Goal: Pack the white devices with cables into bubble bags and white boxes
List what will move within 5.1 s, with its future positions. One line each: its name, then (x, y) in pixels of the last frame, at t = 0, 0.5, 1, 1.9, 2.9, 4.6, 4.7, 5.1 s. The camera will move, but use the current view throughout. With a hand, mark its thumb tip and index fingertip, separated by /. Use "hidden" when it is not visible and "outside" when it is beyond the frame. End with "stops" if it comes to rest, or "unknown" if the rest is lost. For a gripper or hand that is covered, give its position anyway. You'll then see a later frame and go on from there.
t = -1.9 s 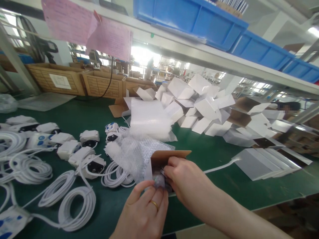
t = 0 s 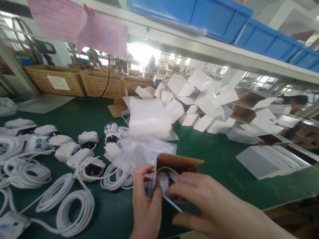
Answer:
white cardboard box: (172, 176) (171, 171) (177, 174) (177, 173) (173, 191) hidden (248, 164) (248, 164)
bubble-wrapped white device with cable: (164, 183) (173, 181) (180, 180) (184, 186) hidden hidden hidden hidden
clear bubble bag: (137, 154) (137, 154) (137, 154) (137, 154) (137, 154) (137, 154) (137, 154) (165, 165)
left hand: (154, 179)/(153, 169) (167, 190)/(175, 180) (176, 188)/(185, 176) (185, 197)/(187, 183) (169, 206)/(174, 174) (145, 210)/(153, 209) (146, 211)/(154, 211) (122, 206)/(133, 204)
right hand: (178, 214)/(171, 202) (174, 182)/(176, 191) (198, 164)/(193, 158) (191, 160)/(178, 160) (174, 217)/(169, 186) unknown

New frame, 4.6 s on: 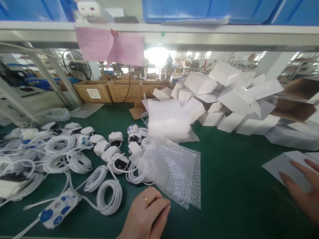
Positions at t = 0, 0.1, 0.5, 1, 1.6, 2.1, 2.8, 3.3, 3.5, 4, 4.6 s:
white and blue device with coiled cable: (116, 138) (116, 138) (116, 138) (116, 138) (115, 138) (120, 138) (206, 170) (189, 172) (185, 176) (185, 175) (184, 202)
clear bubble bag: (169, 169) (169, 169) (184, 165) (213, 162) (216, 160) stops
left hand: (164, 205)/(173, 205) (165, 205)/(173, 207) (145, 197)/(154, 197) (125, 151)/(124, 142) (119, 142)/(113, 143) (108, 126)/(101, 138) (175, 180)/(170, 194) (180, 180)/(179, 159) (182, 182)/(181, 167) (176, 180)/(175, 162) (175, 214)/(194, 181)

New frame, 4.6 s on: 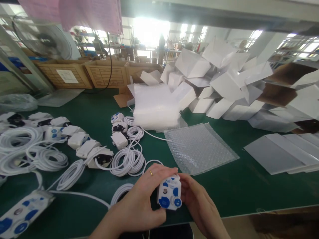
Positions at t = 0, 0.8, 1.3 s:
white and blue device with coiled cable: (169, 193) (171, 187) (178, 175)
left hand: (160, 206)/(180, 172) (166, 201)/(177, 168) (168, 161)/(176, 161)
right hand: (188, 178)/(172, 175) (178, 192)/(171, 174) (176, 185)/(189, 161)

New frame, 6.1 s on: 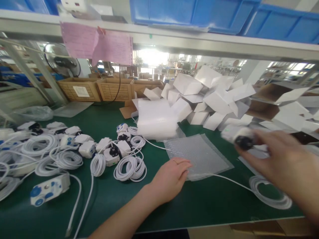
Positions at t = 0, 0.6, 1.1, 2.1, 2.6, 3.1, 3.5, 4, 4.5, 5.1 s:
white and blue device with coiled cable: (239, 136) (192, 192) (217, 163) (191, 175) (167, 175) (161, 177) (157, 176) (155, 173) (155, 175) (160, 176)
clear bubble bag: (197, 156) (176, 160) (176, 164) (163, 185) (195, 186) (181, 189) (182, 189) (181, 187) (176, 180) (177, 180)
left hand: (186, 171)/(193, 168) (154, 167)/(165, 168) (190, 173)/(191, 176) (214, 202)/(214, 204) (232, 235)/(222, 235) (164, 207)/(173, 202) (166, 209)/(168, 208) (158, 195)/(171, 195) (150, 185)/(150, 197) (163, 182)/(162, 169)
right hand: (237, 147)/(245, 138) (200, 199)/(191, 183) (221, 170)/(221, 160) (194, 181)/(194, 182) (170, 181)/(170, 168) (167, 181)/(166, 172) (165, 184)/(163, 174) (201, 186)/(196, 177) (173, 187)/(173, 196) (181, 176)/(181, 182)

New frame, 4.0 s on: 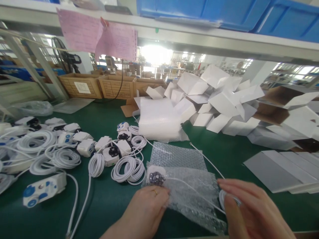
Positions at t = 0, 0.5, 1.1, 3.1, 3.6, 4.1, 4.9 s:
white and blue device with coiled cable: (156, 176) (156, 178) (161, 179) hidden (189, 170) (241, 160) (273, 158)
clear bubble bag: (184, 193) (179, 185) (180, 184) hidden (191, 169) (250, 161) (283, 158)
white cardboard box: (184, 110) (184, 110) (184, 110) (184, 112) (172, 136) (164, 184) (172, 169)
left hand: (160, 201)/(173, 201) (151, 189)/(150, 202) (164, 186)/(163, 172) (188, 109)/(185, 101) (154, 146)/(142, 132) (162, 215)/(145, 186) (156, 171)/(151, 184)
right hand: (208, 195)/(203, 185) (176, 192)/(174, 201) (183, 180)/(183, 186) unknown

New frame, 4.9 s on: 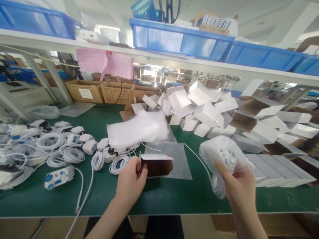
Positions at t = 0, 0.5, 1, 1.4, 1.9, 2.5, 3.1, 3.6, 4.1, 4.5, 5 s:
white and blue device with coiled cable: (224, 157) (161, 174) (153, 181) (150, 180) (151, 181) (151, 179) (153, 177) (147, 174) (145, 178) (144, 174) (145, 172)
clear bubble bag: (226, 157) (162, 175) (155, 176) (149, 178) (149, 178) (147, 178) hidden hidden hidden (137, 175) (139, 172)
white cardboard box: (156, 165) (159, 168) (161, 174) (156, 177) (155, 176) (152, 174) (149, 174) (145, 170) (149, 172) (147, 168) (148, 165)
left hand: (143, 165)/(138, 173) (148, 182)/(143, 188) (145, 188)/(140, 194) (142, 189)/(135, 200) (147, 211)/(143, 217) (144, 194)/(156, 186) (148, 188)/(154, 190) (144, 190)/(153, 187) (148, 195)/(155, 199) (142, 194)/(149, 190) (141, 192)/(152, 184)
right hand: (215, 162)/(223, 154) (173, 185)/(163, 166) (157, 184)/(152, 189) (168, 197)/(173, 207) (153, 215)/(154, 207) (161, 184)/(157, 190) (169, 171)/(159, 168) (160, 167)/(153, 165) (154, 171)/(144, 174) (166, 161)/(157, 167) (151, 176)/(150, 160)

